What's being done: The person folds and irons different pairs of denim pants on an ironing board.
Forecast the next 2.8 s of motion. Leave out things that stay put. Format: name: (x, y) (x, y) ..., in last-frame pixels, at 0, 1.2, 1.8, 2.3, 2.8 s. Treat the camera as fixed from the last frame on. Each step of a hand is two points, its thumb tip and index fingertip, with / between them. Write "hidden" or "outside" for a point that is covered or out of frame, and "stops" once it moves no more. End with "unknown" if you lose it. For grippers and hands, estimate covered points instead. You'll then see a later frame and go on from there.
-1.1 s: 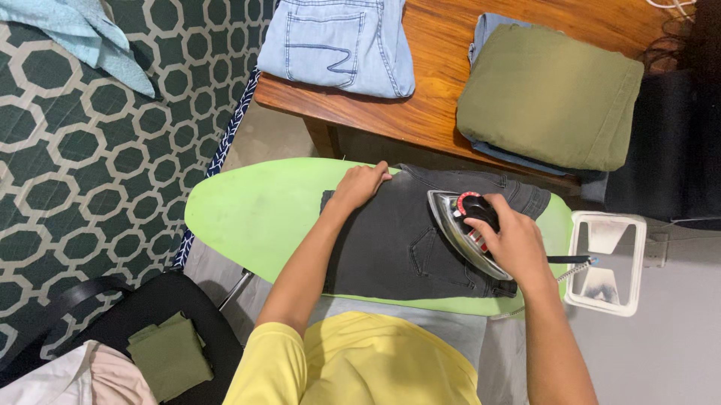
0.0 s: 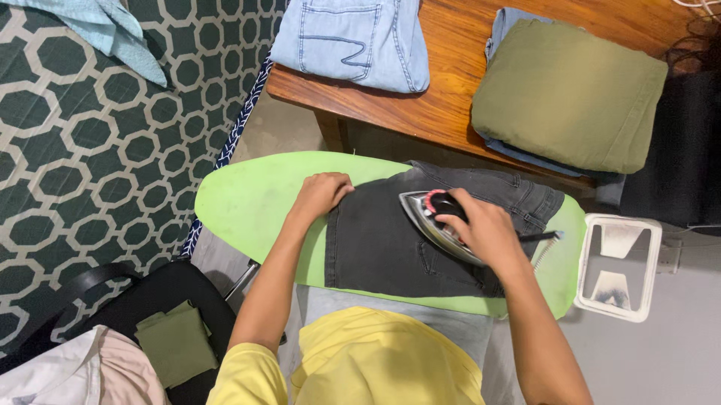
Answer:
black and silver clothes iron: (445, 225) (397, 200) (381, 207) (371, 223) (377, 222)
left hand: (354, 188)/(347, 187) (340, 204)/(328, 193) (335, 207)/(326, 199) (336, 226)/(328, 205) (337, 221)/(333, 191)
right hand: (439, 217)/(450, 196) (380, 197)/(392, 178) (370, 202)/(375, 176) (358, 210)/(357, 186) (360, 210)/(362, 186)

